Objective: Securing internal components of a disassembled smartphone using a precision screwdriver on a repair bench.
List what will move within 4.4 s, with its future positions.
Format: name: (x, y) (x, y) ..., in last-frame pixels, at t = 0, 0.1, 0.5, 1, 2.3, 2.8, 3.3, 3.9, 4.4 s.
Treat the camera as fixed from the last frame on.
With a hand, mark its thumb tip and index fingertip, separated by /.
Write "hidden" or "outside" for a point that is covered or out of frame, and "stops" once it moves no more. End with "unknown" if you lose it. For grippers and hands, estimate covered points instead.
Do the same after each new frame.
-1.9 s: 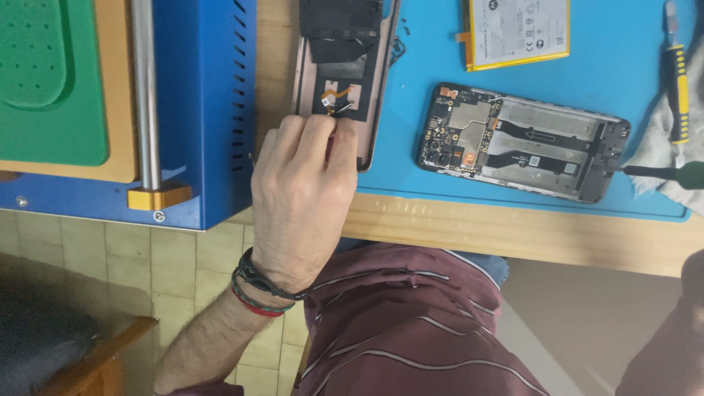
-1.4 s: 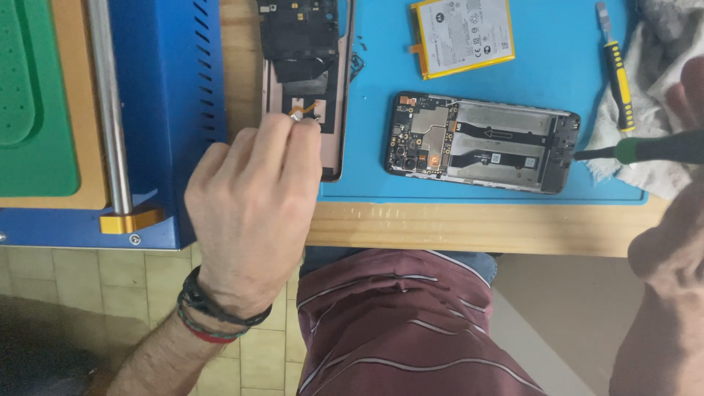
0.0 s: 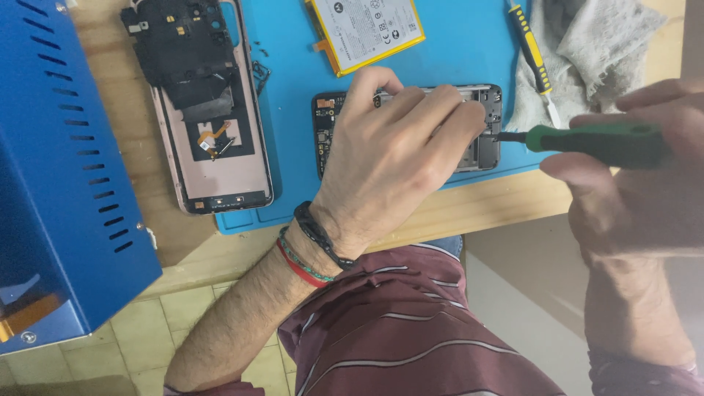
green and black precision screwdriver: (583, 142) (589, 115) (593, 117) (588, 111) (600, 119) (656, 125) (650, 135) (631, 144) (625, 130)
left hand: (441, 95)/(463, 123) (442, 97)/(461, 125) (456, 98)/(469, 121) (449, 105)/(469, 129) (469, 108)/(481, 131) (477, 105)/(487, 136) (522, 125)/(510, 136) (526, 122)/(506, 135) (498, 114)/(500, 135)
right hand: (566, 159)/(624, 92) (598, 138)/(658, 49) (603, 121)/(646, 61) (629, 123)/(653, 76) (610, 143)/outside (667, 127)/outside outside/(624, 123) (641, 145)/(619, 127) (620, 139)/(603, 121)

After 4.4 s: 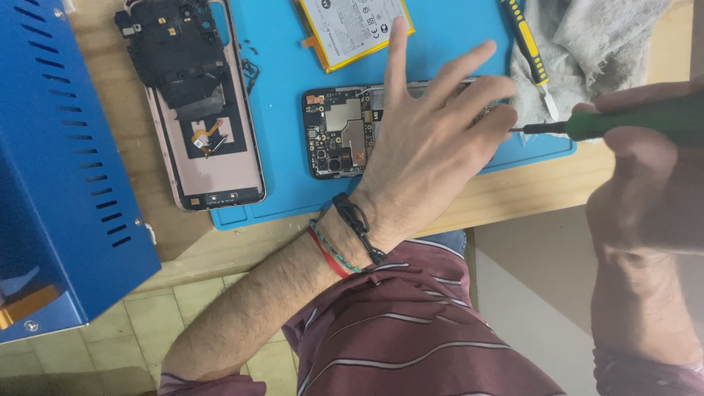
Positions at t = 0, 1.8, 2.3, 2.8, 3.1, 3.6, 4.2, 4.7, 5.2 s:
green and black precision screwdriver: (627, 121) hidden hidden (581, 117) (589, 116) (591, 98) (588, 122) (600, 134) (601, 105)
left hand: (490, 107)/(492, 129) (164, 172)/(173, 167) (181, 137)/(200, 155) (202, 135)/(206, 159) (211, 122)/(213, 184) (317, 147)/(323, 160) (439, 84)/(435, 113) (446, 100)/(451, 124) (438, 99)/(449, 118)

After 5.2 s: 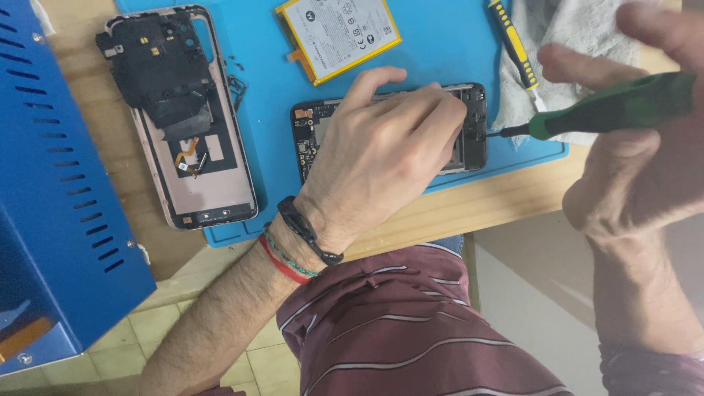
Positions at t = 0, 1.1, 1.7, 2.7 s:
green and black precision screwdriver: (594, 113) (654, 117) (635, 120) (602, 179)
left hand: (429, 109)/(441, 128) (494, 123)/(485, 130) (493, 119)/(480, 135) (487, 131)/(455, 180)
right hand: (637, 123)/(625, 33) outside/(682, 106) outside/(620, 125) (602, 170)/(630, 143)

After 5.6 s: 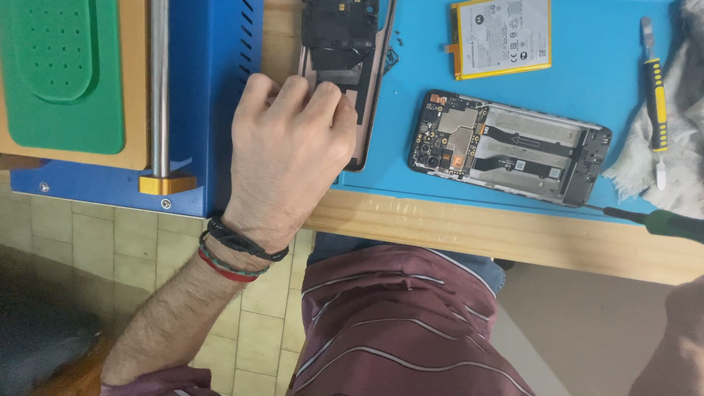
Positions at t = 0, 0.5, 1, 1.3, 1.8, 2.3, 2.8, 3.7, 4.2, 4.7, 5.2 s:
left hand: (341, 82)/(324, 133) (326, 87)/(334, 110) (331, 73)/(326, 126) (332, 76)/(318, 118) (554, 166)/(524, 165) (587, 124)/(591, 153) (584, 128)/(589, 158) (583, 124)/(588, 153) (592, 131)/(589, 151) (599, 132)/(584, 152) (587, 116)/(591, 149)

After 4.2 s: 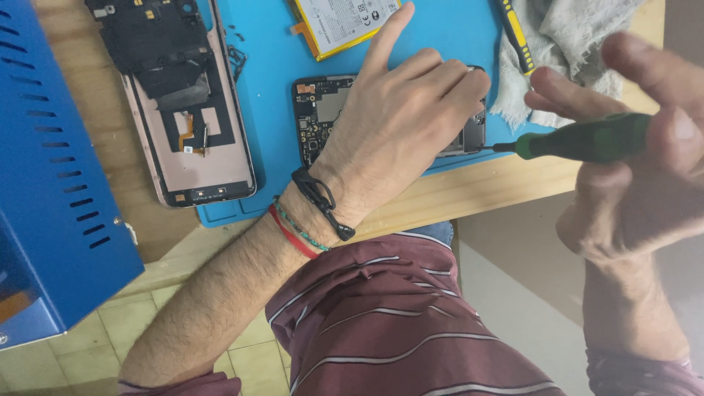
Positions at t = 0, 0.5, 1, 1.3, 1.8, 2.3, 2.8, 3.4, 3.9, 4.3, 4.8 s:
green and black precision screwdriver: (570, 142) (588, 152) (594, 142) (609, 135) (604, 128) (585, 115) (585, 144) (586, 152) (576, 152) (568, 152) (576, 148)
left hand: (456, 80)/(460, 101) (464, 78)/(457, 103) (445, 66)/(460, 99) (462, 95)/(465, 117) (484, 125)/(461, 132) (484, 107)/(452, 123) (468, 100)/(448, 139) (459, 115)/(444, 159) (459, 119)/(443, 155) (466, 113)/(445, 151) (449, 205)/(462, 182)
right hand: (617, 161)/(669, 120) (546, 166)/(597, 145) (594, 136)/(580, 104) (666, 119)/(596, 122) (668, 133)/(608, 110) (666, 172)/(619, 52) (617, 168)/(599, 109) (596, 152)/(562, 145) (652, 161)/(610, 92) (611, 175)/(570, 109) (602, 167)/(564, 127)

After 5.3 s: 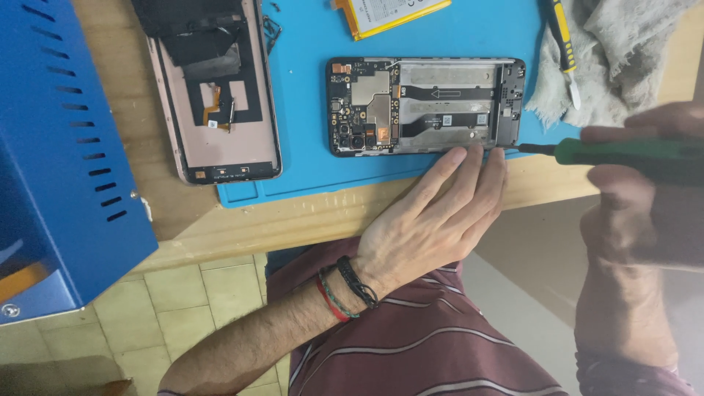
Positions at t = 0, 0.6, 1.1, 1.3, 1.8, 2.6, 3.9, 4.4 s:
green and black precision screwdriver: (616, 155) (620, 154) (618, 135) (618, 156) (617, 146) (617, 162) (617, 165) (623, 147)
right hand: (608, 144)/(603, 140) (608, 140)/(588, 135) (665, 140)/(605, 82) (592, 172)/(600, 135) (645, 147)/(637, 97) (576, 160)/(605, 148) (579, 171)/(595, 153) (683, 159)/(656, 93)

